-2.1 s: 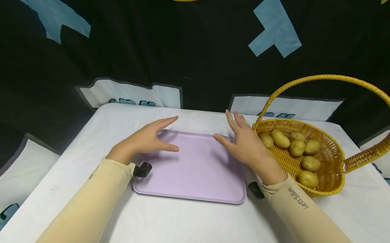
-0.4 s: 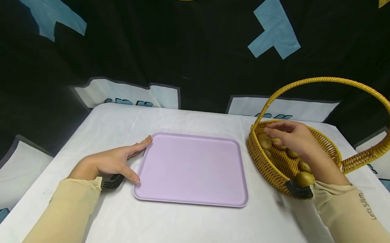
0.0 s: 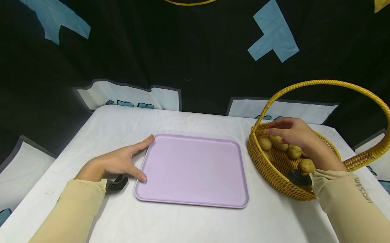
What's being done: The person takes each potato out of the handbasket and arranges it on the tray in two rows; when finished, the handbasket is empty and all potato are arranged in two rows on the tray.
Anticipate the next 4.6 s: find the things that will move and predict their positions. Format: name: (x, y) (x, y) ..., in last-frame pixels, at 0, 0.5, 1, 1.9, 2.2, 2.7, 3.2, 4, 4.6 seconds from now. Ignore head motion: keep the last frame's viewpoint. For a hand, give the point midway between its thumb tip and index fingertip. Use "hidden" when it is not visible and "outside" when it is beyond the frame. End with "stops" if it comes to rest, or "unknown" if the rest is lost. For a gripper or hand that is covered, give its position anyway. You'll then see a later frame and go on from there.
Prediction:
oval yellow potato: (264, 143) (264, 143) (263, 141) (262, 143) (262, 142) (262, 142) (261, 140) (271, 130) (243, 133)
right hand: (261, 127) (255, 133) (254, 141) (253, 142) (253, 142) (253, 142) (253, 138) (262, 127) (236, 132)

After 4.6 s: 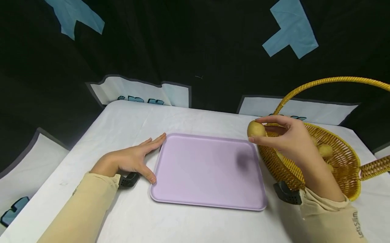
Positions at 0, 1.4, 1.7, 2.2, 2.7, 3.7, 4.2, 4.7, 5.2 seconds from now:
oval yellow potato: (257, 131) (178, 145) (177, 146) stops
right hand: (248, 130) (169, 145) (168, 146) (167, 145) (166, 145) (166, 145) (167, 144) (167, 144) (170, 141)

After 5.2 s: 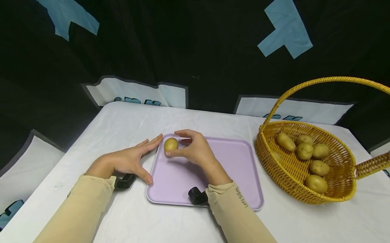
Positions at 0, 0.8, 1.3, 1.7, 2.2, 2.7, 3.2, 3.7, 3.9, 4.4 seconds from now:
right hand: (167, 142) (178, 136) (207, 136) (231, 136) (262, 134) (263, 145) (263, 157) stops

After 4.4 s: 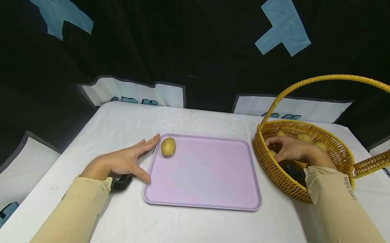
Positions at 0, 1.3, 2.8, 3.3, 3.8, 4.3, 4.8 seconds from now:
small round yellow potato: (272, 154) (273, 154) (271, 136) (270, 135) (272, 130) (249, 134) (213, 140)
right hand: (261, 158) (261, 157) (263, 136) (261, 135) (262, 129) (240, 135) (204, 141)

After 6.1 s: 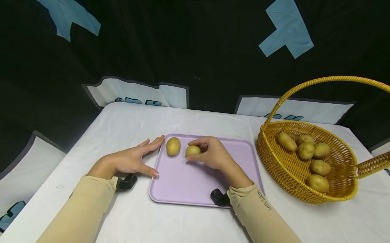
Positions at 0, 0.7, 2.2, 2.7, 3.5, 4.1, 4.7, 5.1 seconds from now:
plump yellow potato: (306, 151) (306, 151) (306, 151) (306, 151) (306, 151) (306, 151) (288, 151) (285, 150)
right hand: (183, 152) (185, 149) (197, 139) (231, 132) (274, 127) (290, 136) (280, 149) (275, 150)

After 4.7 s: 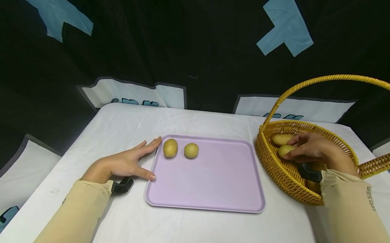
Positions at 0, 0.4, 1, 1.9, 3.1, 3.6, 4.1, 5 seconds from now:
plump yellow potato: (288, 152) (284, 152) (284, 152) (283, 141) (223, 146) (214, 151) stops
right hand: (280, 150) (275, 150) (274, 150) (274, 138) (215, 145) (206, 150) stops

